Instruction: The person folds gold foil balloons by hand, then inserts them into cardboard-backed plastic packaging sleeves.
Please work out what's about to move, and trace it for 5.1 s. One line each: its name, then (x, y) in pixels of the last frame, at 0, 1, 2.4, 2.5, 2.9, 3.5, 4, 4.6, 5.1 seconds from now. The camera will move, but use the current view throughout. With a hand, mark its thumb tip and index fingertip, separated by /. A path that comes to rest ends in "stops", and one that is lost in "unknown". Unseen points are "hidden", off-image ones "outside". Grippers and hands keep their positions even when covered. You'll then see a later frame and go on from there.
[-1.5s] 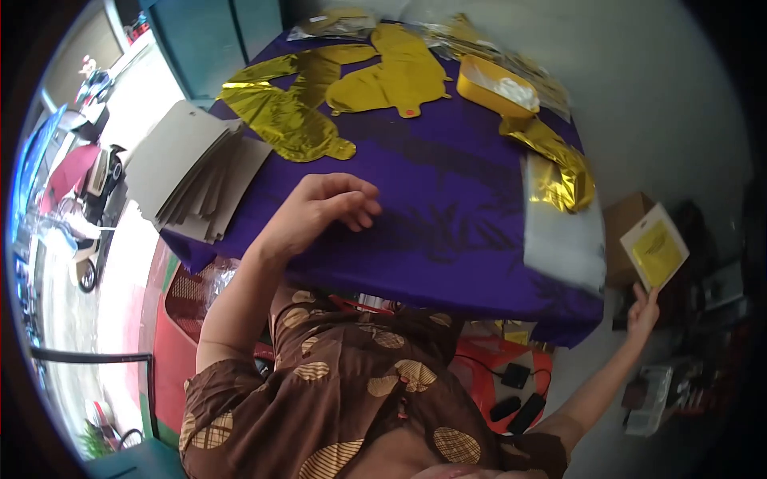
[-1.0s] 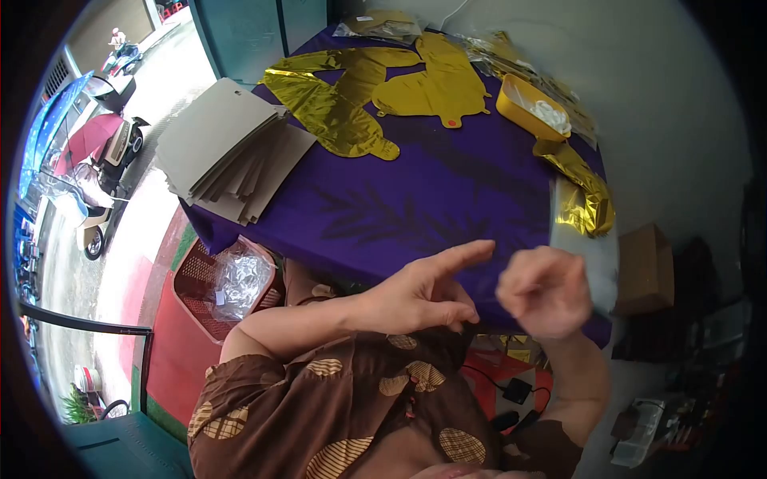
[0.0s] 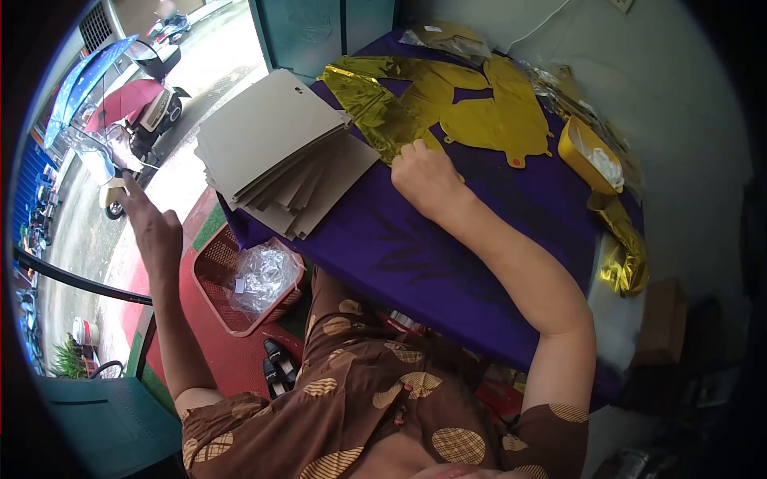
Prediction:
gold foil letter A balloon: (393, 110) (412, 106) (419, 109) (420, 110) (418, 109) (421, 110) (424, 87) (447, 73) (468, 60)
stack of gold foil letter A balloons: (381, 117) (370, 75) (370, 85) (370, 86) (365, 84) (367, 73) (401, 142) (395, 118) (392, 135)
left hand: (159, 210)/(135, 172) (390, 136)/(391, 134) (396, 151)/(394, 144) (395, 152)/(394, 144) (401, 143)/(397, 138) (393, 129)/(384, 126) (390, 136)/(382, 134) (408, 97)/(407, 94) (389, 99)/(386, 94)
right hand: (409, 174)/(409, 171) (413, 156)/(420, 153) (421, 157)/(419, 157) (420, 156)/(420, 158) (415, 152)/(422, 156) (433, 115)/(420, 141) (458, 72)/(442, 73) (501, 66)/(484, 56) (570, 62)/(550, 49)

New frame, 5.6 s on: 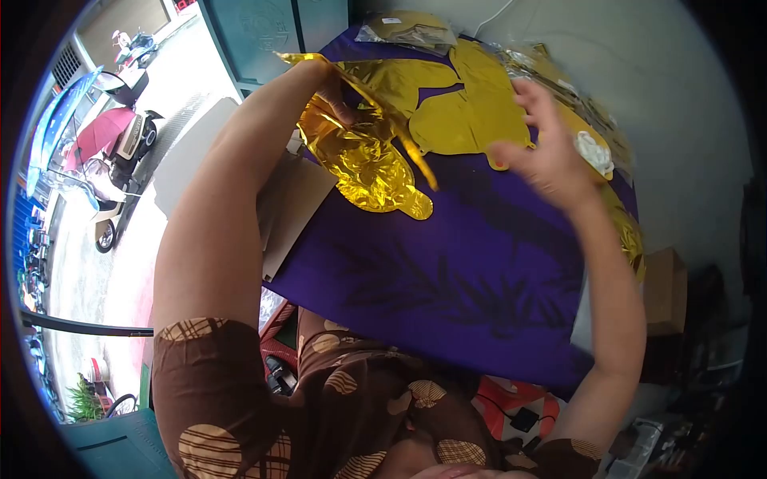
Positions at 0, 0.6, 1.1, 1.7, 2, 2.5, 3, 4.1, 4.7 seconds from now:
gold foil letter A balloon: (386, 93) (372, 98) (368, 113) (478, 30) (576, 31) (486, 142) (495, 145) (669, 213) (536, 274)
stack of gold foil letter A balloons: (360, 150) (338, 146) (325, 142) (365, 145) (362, 141) (361, 139) (360, 139) (350, 130) (343, 130)
left hand: (355, 109)/(353, 98) (365, 105)/(365, 86) (359, 117)/(360, 92) (345, 127)/(335, 105) (343, 131)/(340, 83) (344, 128)/(329, 99) (343, 128)/(332, 80) (365, 99)/(343, 64) (462, 257)/(486, 330)
right hand: (488, 145)/(515, 86) (362, 182)/(365, 145) (340, 220)/(325, 173) (639, 12)/(641, 11) unknown

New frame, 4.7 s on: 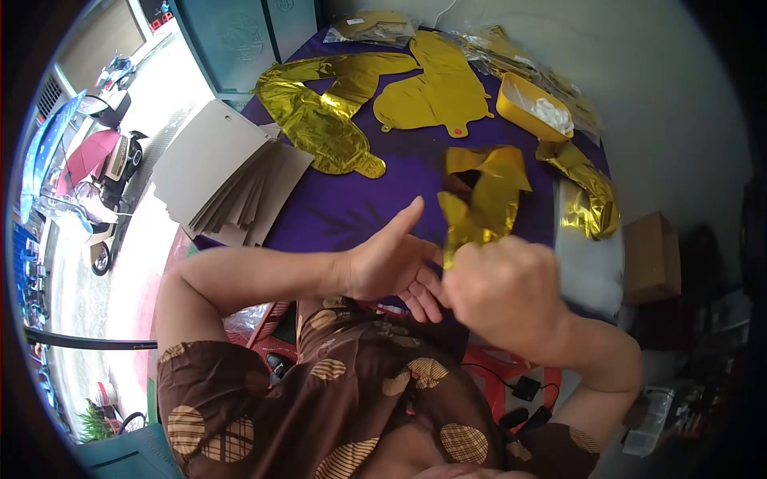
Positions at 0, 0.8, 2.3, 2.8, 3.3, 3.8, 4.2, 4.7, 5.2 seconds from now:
gold foil letter A balloon: (483, 198) (433, 250) (431, 256) (440, 227) (438, 200) (441, 210) stops
gold foil number 1 balloon: (440, 92) (440, 92) (440, 92) (440, 92) (440, 92) (440, 83) (440, 79) (438, 69) (432, 72)
stack of gold foil number 1 balloons: (440, 95) (440, 95) (440, 95) (440, 95) (440, 95) (440, 85) (440, 81) (440, 67) (432, 61)
left hand: (419, 197)/(458, 272) (414, 260)/(431, 248) (371, 244)/(364, 247) (402, 200)/(387, 202) (374, 86)/(368, 88) (386, 96)/(383, 94) (400, 78)/(394, 84) (399, 67)/(403, 75) (412, 80)/(419, 90)
right hand: (462, 274)/(477, 279) (507, 211)/(495, 180) (510, 324)/(526, 321) (472, 209)/(482, 178) (478, 177)/(487, 150) (446, 132)/(448, 126) (447, 120)/(447, 116) (418, 97)/(424, 89) (422, 84)/(428, 95)

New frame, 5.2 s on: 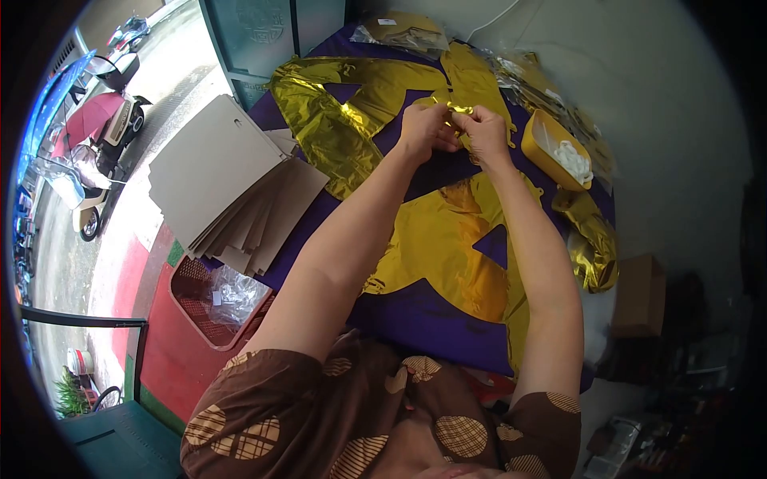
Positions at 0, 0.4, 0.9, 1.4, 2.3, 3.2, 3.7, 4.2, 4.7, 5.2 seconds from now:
gold foil number 1 balloon: (465, 98) (464, 106) (462, 99) (463, 95) (480, 107) (530, 77) (611, 127) (632, 187) (534, 257) (490, 267)
stack of gold foil number 1 balloons: (467, 86) (468, 80) (469, 82) (470, 81) (460, 75) (472, 117) (466, 118) (462, 116) (471, 117) (471, 117)
left hand: (445, 106)/(449, 118) (442, 114)/(449, 118) (446, 107)/(448, 113) (443, 100)/(447, 114) (421, 108)/(410, 105) (491, 103)/(478, 74) (485, 79)/(469, 55) (496, 71)/(471, 67) (471, 230)/(457, 283) (412, 287)/(424, 283)
right hand: (455, 113)/(459, 125) (471, 106)/(472, 110) (477, 119)/(471, 116) (465, 125)/(462, 120) (514, 83)/(511, 88) (570, 63)/(564, 59) (711, 135)/(708, 121) (692, 191)/(687, 179) (484, 330)/(496, 334) (460, 345)/(467, 321)

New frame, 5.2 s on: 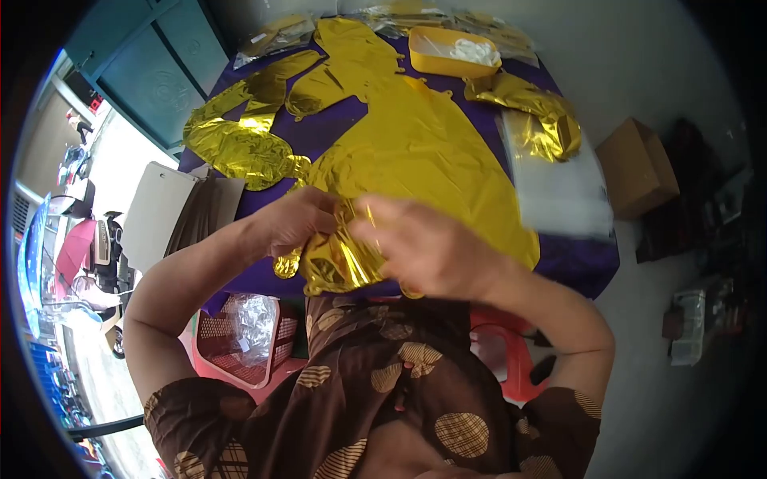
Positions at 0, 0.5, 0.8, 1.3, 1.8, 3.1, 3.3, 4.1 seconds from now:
gold foil number 1 balloon: (389, 174) (389, 196) (388, 196) (385, 207) (380, 209) (381, 204) (384, 203) (371, 205)
left hand: (336, 232)/(351, 224) (319, 223)/(335, 216) (316, 223)/(333, 215) (313, 232)/(331, 228) (301, 234)/(318, 230) (301, 228)/(322, 214) (300, 228)/(307, 220) (414, 141)/(404, 127)
right hand: (388, 263)/(362, 228) (484, 197)/(476, 172) (484, 199)/(475, 174) (484, 202)/(473, 175) (486, 202)/(474, 176) (484, 201)/(473, 176) (484, 202)/(474, 175) (539, 113)/(540, 90)

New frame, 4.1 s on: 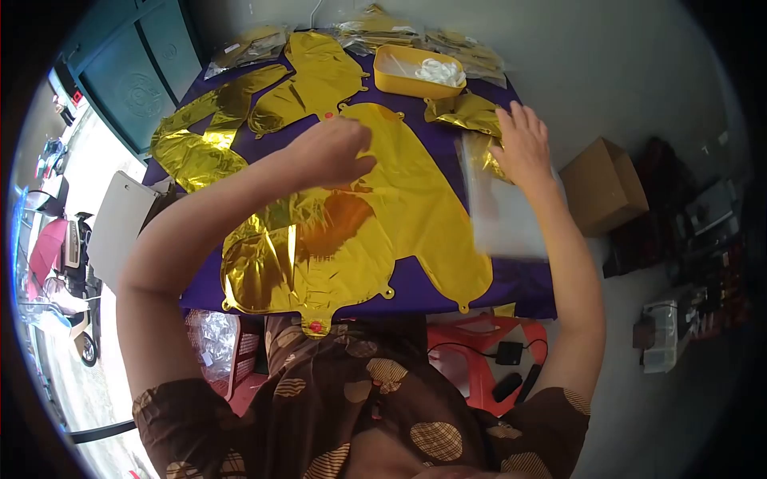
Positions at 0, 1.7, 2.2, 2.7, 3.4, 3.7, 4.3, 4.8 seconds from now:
gold foil number 1 balloon: (479, 120) hidden (343, 80) (392, 80) (426, 82) (485, 114) (396, 74) (308, 194)

